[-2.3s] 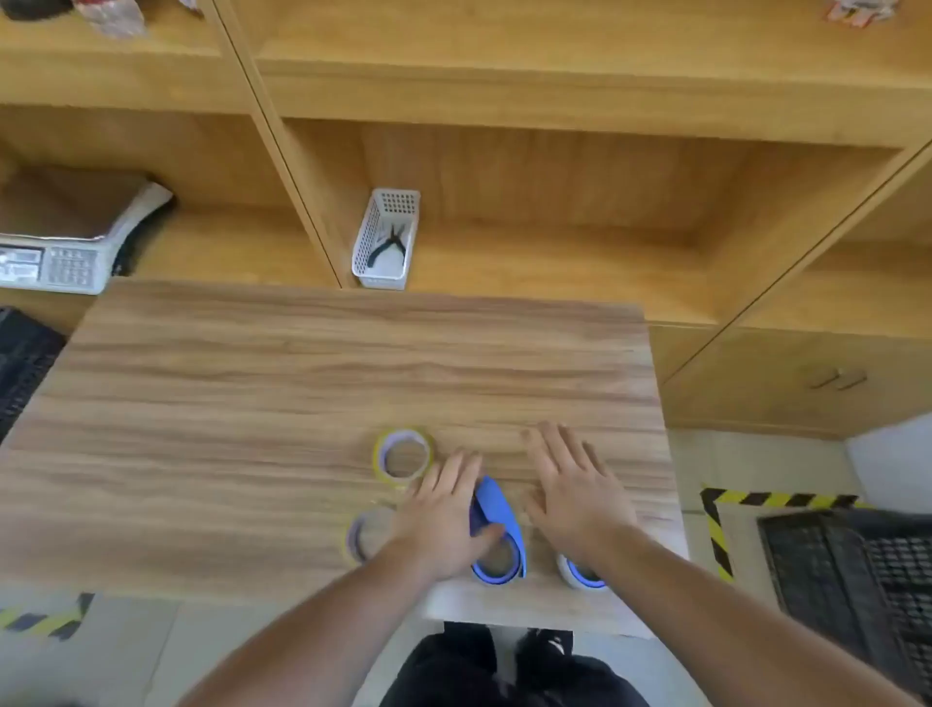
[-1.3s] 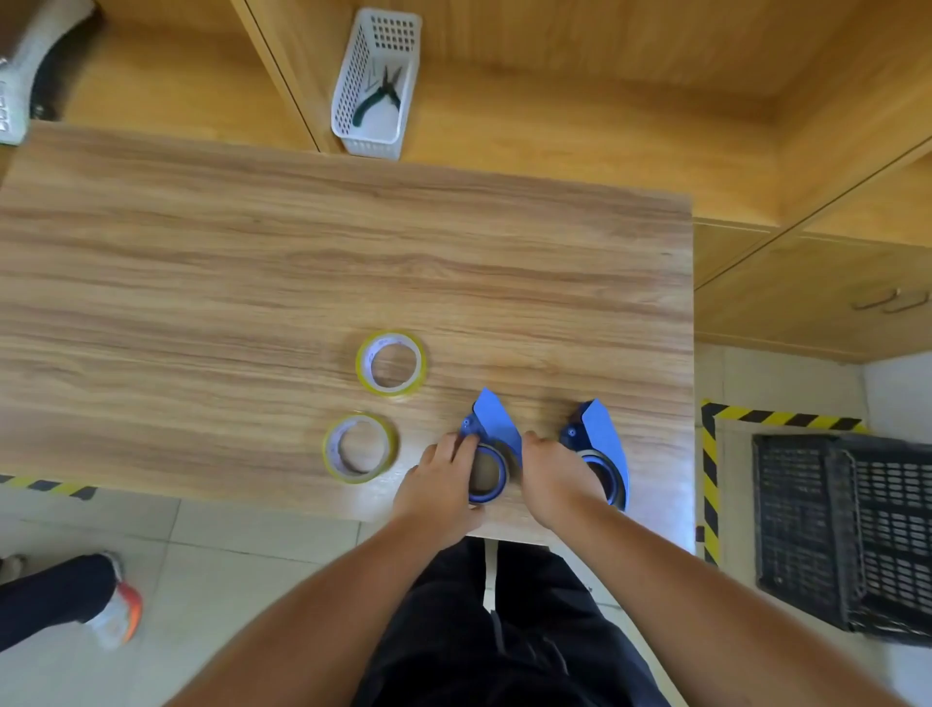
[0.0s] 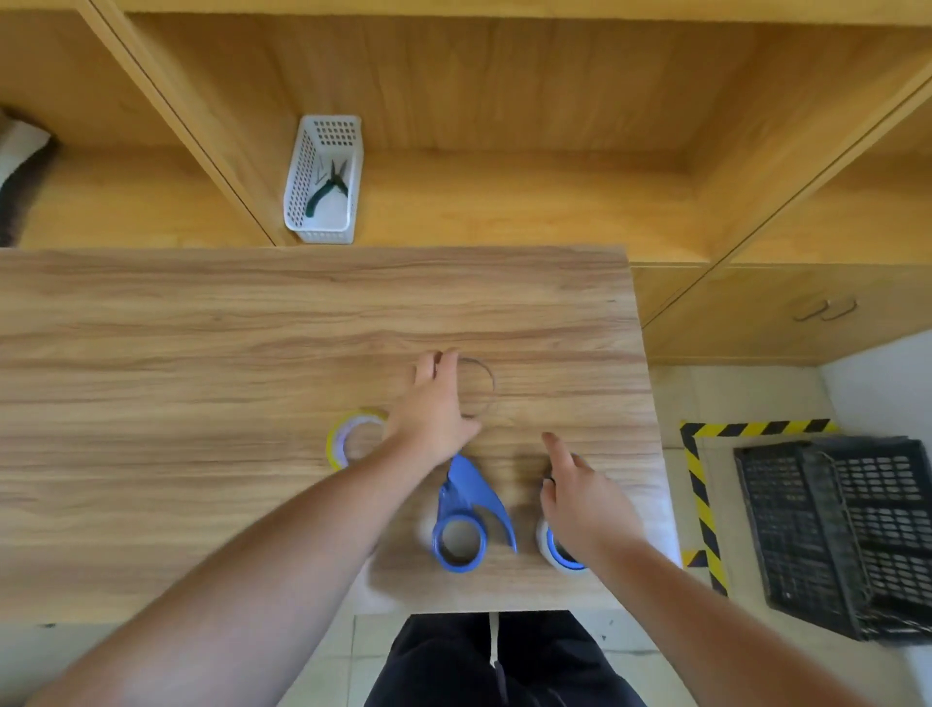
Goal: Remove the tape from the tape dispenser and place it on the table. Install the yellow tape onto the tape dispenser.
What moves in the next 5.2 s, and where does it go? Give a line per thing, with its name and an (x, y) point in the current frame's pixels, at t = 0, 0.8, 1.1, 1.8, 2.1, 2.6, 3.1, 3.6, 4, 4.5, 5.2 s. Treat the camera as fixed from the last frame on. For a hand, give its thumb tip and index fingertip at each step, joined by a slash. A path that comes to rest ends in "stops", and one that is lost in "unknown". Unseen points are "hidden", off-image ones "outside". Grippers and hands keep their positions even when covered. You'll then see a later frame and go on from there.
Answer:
blue tape dispenser: (561, 534) (561, 534) (561, 534) (573, 505) (583, 513) (586, 514) (593, 525) (586, 513) stops
clear tape roll with white core: (559, 545) (559, 545) (559, 545) (579, 537) (581, 548) (586, 549) (589, 517) (584, 380) (571, 374) (562, 380) (562, 380)
left hand: (482, 421)/(458, 355) (489, 404)/(466, 339) (569, 517)/(549, 444) (589, 570)/(560, 498) (587, 580)/(567, 506) (590, 581)/(571, 505) (592, 549)/(581, 466) (595, 415)/(574, 346) (576, 403)/(563, 342) (557, 410)/(531, 350) (392, 470)/(335, 412)
right hand: (556, 477)/(550, 428) (603, 470)/(606, 429) (611, 502)/(614, 470) (620, 540)/(616, 528) (650, 541)/(631, 510) (657, 554)/(607, 490) (661, 566)/(608, 496) (631, 494)/(624, 442) (616, 482)/(617, 435) (590, 491)/(586, 444) (490, 523)/(481, 478)

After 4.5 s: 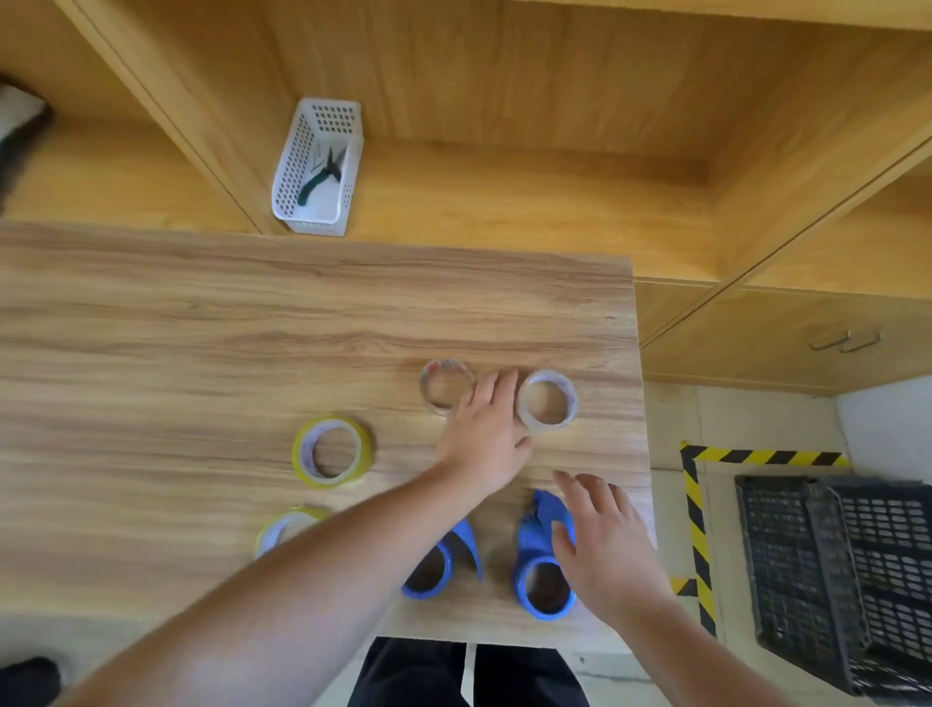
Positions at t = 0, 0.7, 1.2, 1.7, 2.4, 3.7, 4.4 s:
blue tape dispenser: (444, 554) (444, 554) (444, 554) (430, 528) (433, 525) (424, 533) (432, 534)
blue tape dispenser: (543, 555) (543, 555) (543, 555) (543, 555) (543, 555) (543, 555) (527, 569)
yellow tape roll: (332, 450) (331, 451) (338, 449) (387, 555) (421, 567) stops
yellow tape roll: (288, 534) (288, 534) (288, 534) (288, 534) (288, 534) (289, 549) (364, 546)
left hand: (531, 436)/(509, 369) (351, 486)/(295, 419) (354, 489)/(301, 420) (402, 605)/(345, 516) (442, 616)/(388, 537) (334, 573)/(256, 511) (400, 583)/(334, 511)
right hand: (558, 528)/(559, 475) (445, 555)/(442, 505) (454, 562)/(451, 505) (472, 581)/(451, 521) (484, 587)/(451, 525) (458, 574)/(440, 522) (538, 578)/(516, 534)

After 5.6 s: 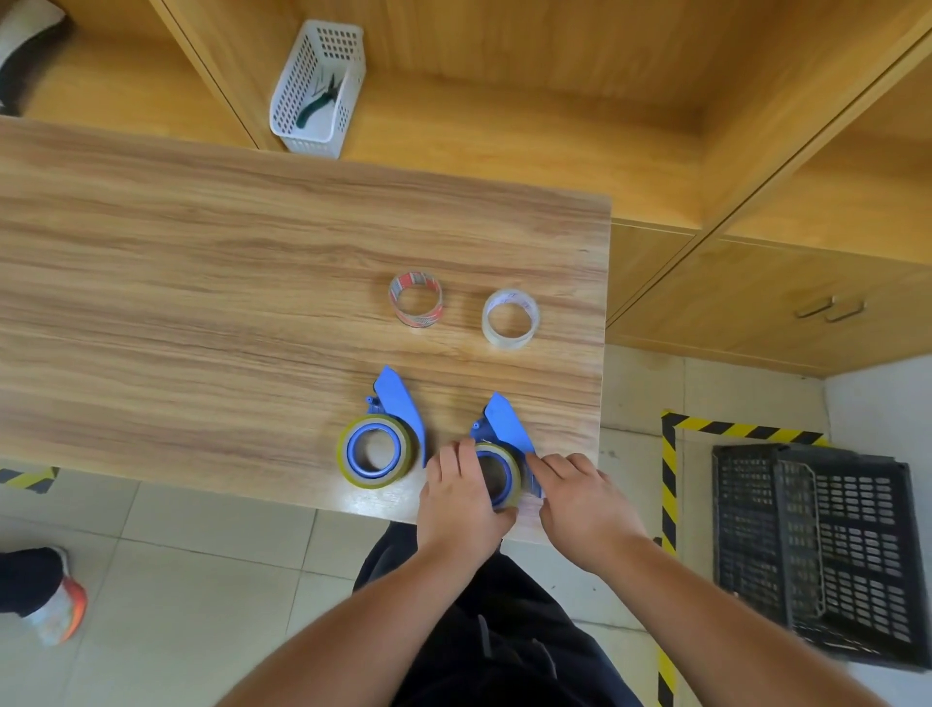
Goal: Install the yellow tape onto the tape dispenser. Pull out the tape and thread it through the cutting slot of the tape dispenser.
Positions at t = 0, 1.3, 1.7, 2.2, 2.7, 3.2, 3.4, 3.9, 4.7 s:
blue tape dispenser: (390, 420) (387, 419) (388, 419) (395, 406) (434, 330) (459, 307) (438, 300) (411, 321) (350, 386)
blue tape dispenser: (504, 443) (453, 444) stops
yellow tape roll: (376, 450) (376, 450) (381, 451) (386, 439) (416, 373) (426, 354) (416, 370) (402, 405) (393, 460)
left hand: (516, 506)/(469, 438) (367, 440)/(338, 411) (365, 438)/(363, 422) (365, 431)/(368, 413) (392, 355)/(384, 334) (392, 347)/(375, 300) (373, 344)/(395, 289) (345, 353)/(382, 316) (379, 293)/(369, 305)
right hand: (546, 497)/(532, 445) (394, 433)/(429, 405) (391, 433)/(416, 424) (387, 429)/(422, 408) (434, 377)/(430, 337) (433, 345)/(442, 350) (408, 360)/(385, 353) (401, 389)/(358, 376) (345, 431)/(317, 410)

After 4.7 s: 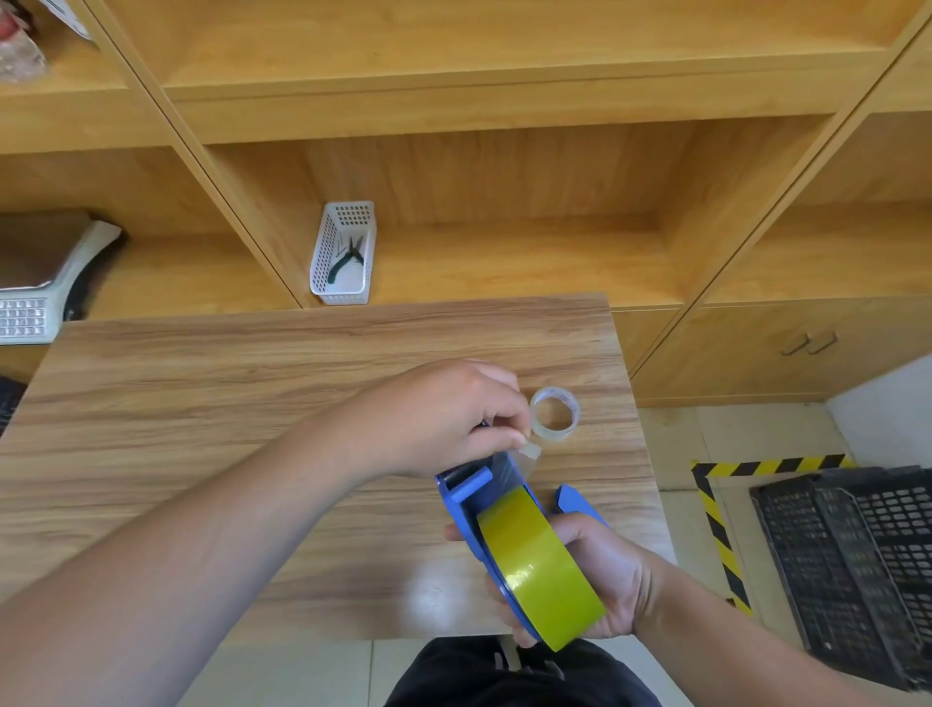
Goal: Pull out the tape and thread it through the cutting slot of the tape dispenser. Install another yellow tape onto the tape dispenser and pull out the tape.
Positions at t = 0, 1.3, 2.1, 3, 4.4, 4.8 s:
blue tape dispenser: (491, 510) (554, 506) (427, 516) (417, 505) (504, 498) (504, 498)
blue tape dispenser: (577, 509) (577, 509) (577, 509) (577, 509) (582, 529) (584, 529)
yellow tape roll: (540, 568) (585, 604) (482, 603) (437, 556) (456, 558) (456, 558)
left hand: (522, 435)/(514, 446) (507, 422)/(491, 436) (449, 496)/(459, 507) (416, 549)/(417, 547) (569, 558)/(537, 529) (565, 554)/(550, 545)
right hand: (509, 551)/(460, 537) (575, 595)/(535, 579) (483, 596)/(453, 583) (459, 549)/(468, 519) (594, 560)/(612, 512) (582, 560)/(588, 522)

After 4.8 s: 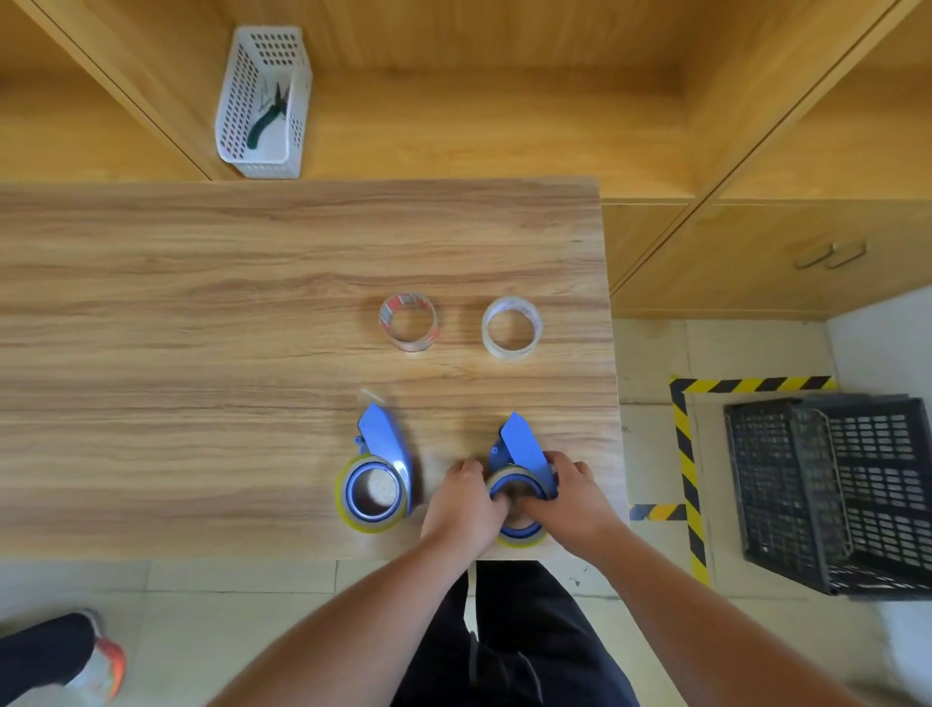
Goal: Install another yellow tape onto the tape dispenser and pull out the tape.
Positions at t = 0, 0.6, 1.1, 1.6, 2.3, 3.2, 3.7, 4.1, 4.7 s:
blue tape dispenser: (520, 471) (554, 420) (552, 436) (502, 469) (473, 521) (494, 545) (486, 586) (488, 572) (497, 485)
yellow tape roll: (517, 504) (543, 455) (552, 490) (518, 535) (527, 562) (539, 624) (545, 655) (537, 643) (488, 520)
left hand: (501, 490)/(488, 477) (521, 442)/(500, 437) (515, 462)/(505, 421) (463, 472)/(451, 488) (497, 430)/(492, 442) (462, 432)/(457, 443) (461, 511)/(459, 498) (498, 521)/(505, 520) (427, 486)/(434, 491)
right hand: (517, 499)/(532, 455) (559, 449)/(556, 408) (551, 484)/(531, 467) (510, 531)/(462, 498) (487, 551)/(453, 540) (523, 606)/(489, 582) (520, 615)/(464, 591) (497, 599)/(454, 551) (504, 509)/(509, 485)

